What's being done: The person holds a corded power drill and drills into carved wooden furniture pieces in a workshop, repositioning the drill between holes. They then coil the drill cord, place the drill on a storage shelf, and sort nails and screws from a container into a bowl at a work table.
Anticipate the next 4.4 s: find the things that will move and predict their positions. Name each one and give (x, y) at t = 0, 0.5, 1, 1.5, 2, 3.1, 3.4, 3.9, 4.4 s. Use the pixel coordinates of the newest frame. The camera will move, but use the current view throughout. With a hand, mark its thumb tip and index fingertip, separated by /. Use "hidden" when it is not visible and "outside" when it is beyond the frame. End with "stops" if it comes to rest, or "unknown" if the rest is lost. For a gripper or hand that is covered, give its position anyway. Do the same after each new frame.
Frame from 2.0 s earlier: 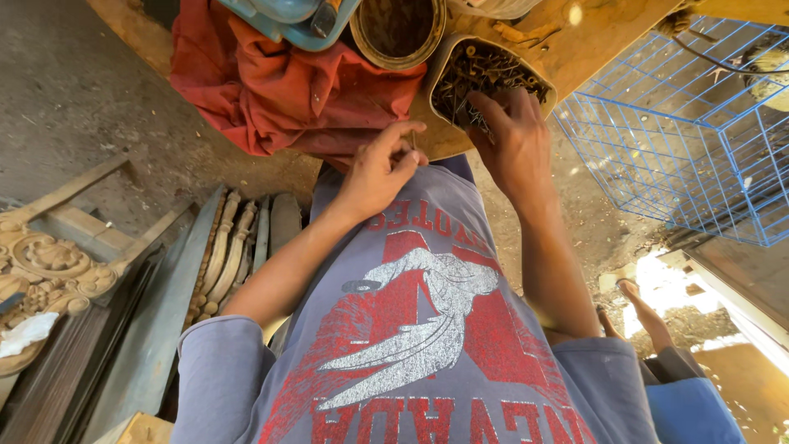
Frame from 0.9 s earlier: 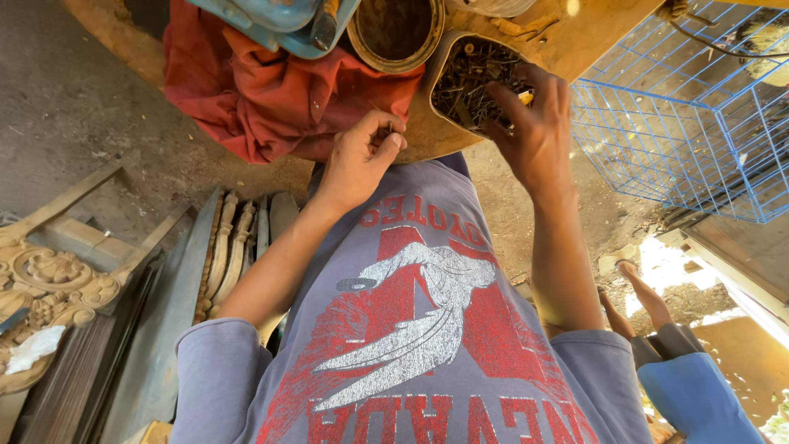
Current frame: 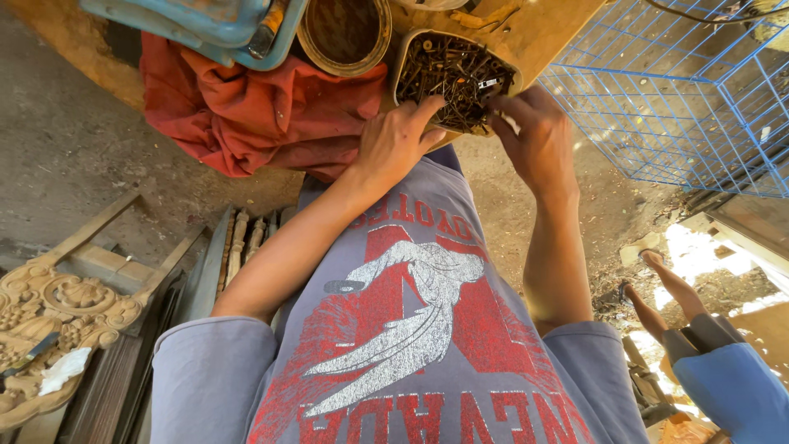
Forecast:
small rectangular tub of nails: (454, 83) (461, 75) (461, 74) (459, 72) (463, 70) (471, 68) (474, 68) (472, 64) (466, 65)
long rusty nail: hidden hidden (526, 101) (512, 97) (504, 115) (534, 83) (531, 98) hidden hidden
left hand: (439, 134)/(437, 102) (420, 96)/(409, 94) (412, 91)/(400, 89) (455, 107)/(452, 97) (439, 97)/(437, 84) (426, 117)/(426, 96) (429, 115)/(428, 99) (431, 106)/(428, 100) (430, 106)/(427, 102)
right hand: (490, 118)/(495, 99) (476, 132)/(481, 118) (536, 108)/(539, 105) (514, 104)/(521, 104) (505, 119)/(514, 120) (545, 94)/(548, 91) (549, 105)/(551, 101) (503, 85)/(519, 59) (478, 94)/(502, 35)

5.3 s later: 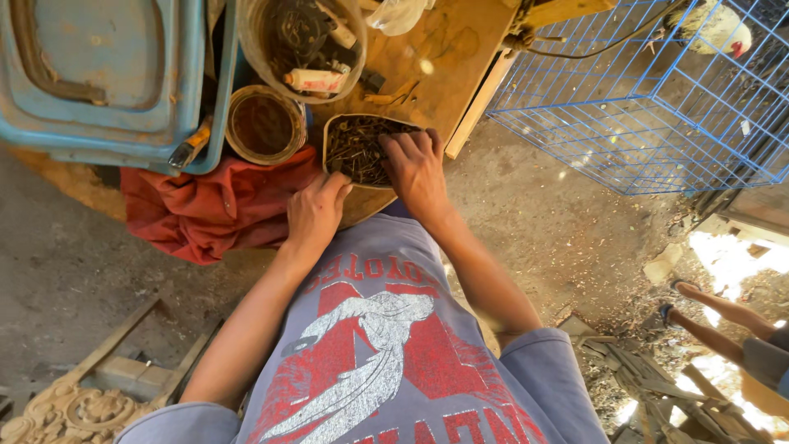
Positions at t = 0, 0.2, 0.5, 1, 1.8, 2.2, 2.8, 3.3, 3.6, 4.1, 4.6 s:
white plastic bag: (398, 12) (398, 12) outside (450, 11) (463, 13) (462, 30) (468, 16) (476, 13) (472, 15) (478, 31) (478, 26)
right hand: (383, 164)/(381, 137) (383, 138)/(393, 110) (384, 36)/outside (413, 80)/(407, 70) (414, 43)/(408, 29) (409, 50)/(409, 50) (402, 35)/(405, 38) (416, 33)/(411, 21) (413, 47)/(406, 42) (405, 39)/(407, 42) (425, 53)/(430, 47)

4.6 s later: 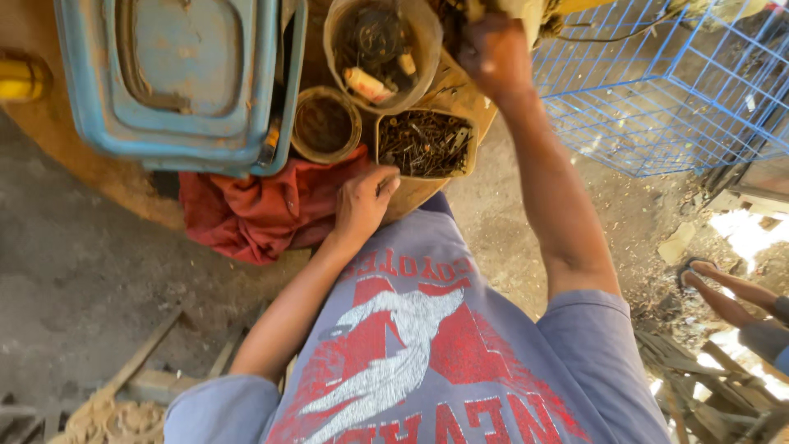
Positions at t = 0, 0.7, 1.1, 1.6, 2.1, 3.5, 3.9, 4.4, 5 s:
white plastic bag: (518, 15) (512, 24) (512, 24) (512, 24) (512, 24) outside (508, 12) (517, 4) (527, 12)
yellow and black screwdriver: hidden hidden hidden hidden hidden (453, 18) (450, 7) (448, 28) (472, 87)
thin nail: hidden (484, 40) (479, 85) (454, 161) hidden hidden hidden hidden hidden
small tan card piece: hidden hidden hidden hidden hidden hidden (450, 34) (434, 55) (465, 128)
left hand: (398, 180)/(394, 171) (425, 145)/(430, 141) (442, 132)/(448, 123) (451, 152)/(451, 147) (392, 196)/(399, 202) (400, 194)/(412, 191) stops
right hand: (463, 45)/(467, 39) (486, 59)/(477, 66) (484, 100)/(479, 101) (459, 170)/(460, 166) (496, 107)/(498, 97) (470, 43)/(471, 2) (468, 42)/outside (446, 54)/(453, 29) (480, 125)/(475, 100)

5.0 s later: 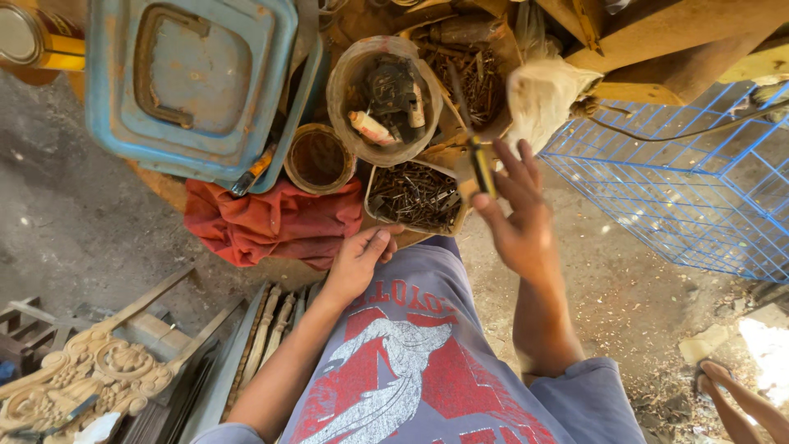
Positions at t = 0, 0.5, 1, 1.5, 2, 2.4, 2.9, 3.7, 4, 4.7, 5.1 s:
white plastic bag: (545, 99) (539, 99) (552, 110) (581, 108) stops
yellow and black screwdriver: (477, 154) (376, 131) stops
large tan container of rusty hardware: (462, 74) (462, 74) (462, 74) (472, 82) (482, 104) (477, 104) (477, 105) (486, 100) (487, 108) stops
small tan card piece: (469, 187) (394, 141) stops
left hand: (385, 234)/(401, 231) (395, 236)/(410, 234) (402, 235)/(417, 233) (426, 223)/(442, 218) (415, 232)/(430, 227) (400, 233)/(416, 227) (411, 238)/(425, 231) (390, 241)/(405, 235) (391, 241)/(407, 235) (398, 241)/(412, 236) (400, 244)/(414, 238)
right hand: (470, 197)/(476, 169) (462, 114)/(481, 90) (559, 157)/(556, 143) (484, 153)/(477, 139) (482, 128)/(470, 91) (499, 141)/(483, 128) (479, 127)/(475, 101) (515, 100)/(513, 89) (534, 121)/(535, 105) (495, 169)/(509, 144) (487, 131)/(508, 105)

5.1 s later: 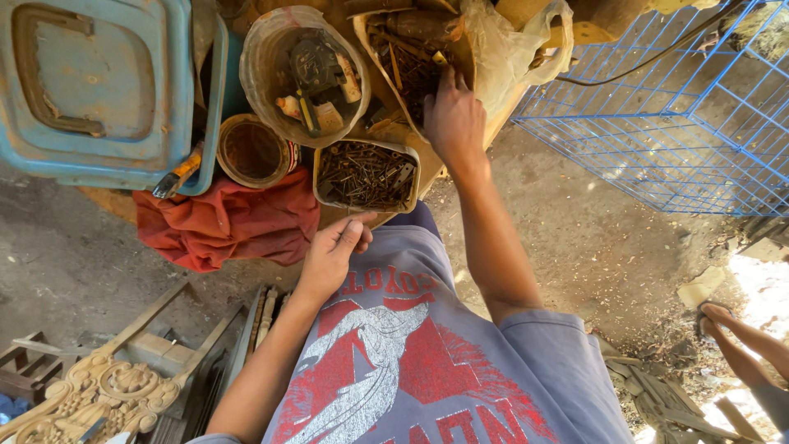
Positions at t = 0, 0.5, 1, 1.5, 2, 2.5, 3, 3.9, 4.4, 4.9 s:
brown cylindrical piece: (422, 26) (422, 26) (422, 26) (422, 26) (422, 26) (422, 26) (422, 26) (422, 26) (393, 71) (406, 72)
right hand: (433, 97)/(450, 67) (410, 136)/(403, 106) (439, 91)/(447, 44) (408, 133)/(406, 100) (426, 108)/(440, 65) (424, 122)/(414, 85) (428, 101)/(437, 56) (413, 94)/(428, 60) (398, 96)/(405, 67) (446, 70)/(443, 60)

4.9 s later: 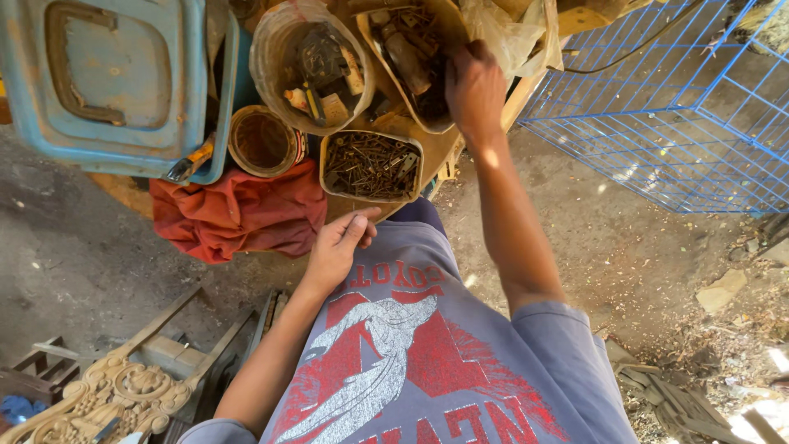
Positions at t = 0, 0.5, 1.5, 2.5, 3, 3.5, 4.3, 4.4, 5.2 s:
thin nail: hidden hidden (451, 71) (431, 127) hidden hidden hidden hidden hidden
left hand: (363, 219)/(377, 212) (357, 221)/(373, 213) (365, 207)/(381, 199) (412, 131)/(425, 130) (366, 201)/(380, 207) (353, 213)/(366, 220) (360, 199)/(376, 197) (357, 203)/(370, 193) (381, 199)/(387, 192)
right hand: (446, 62)/(443, 52) (446, 30)/(438, 23) (460, 91)/(459, 87) (444, 136)/(440, 134) (443, 41)/(443, 30) (434, 2)/(440, 2) (463, 75)/(463, 65) (460, 88)/(459, 78) (409, 171)/(411, 163)

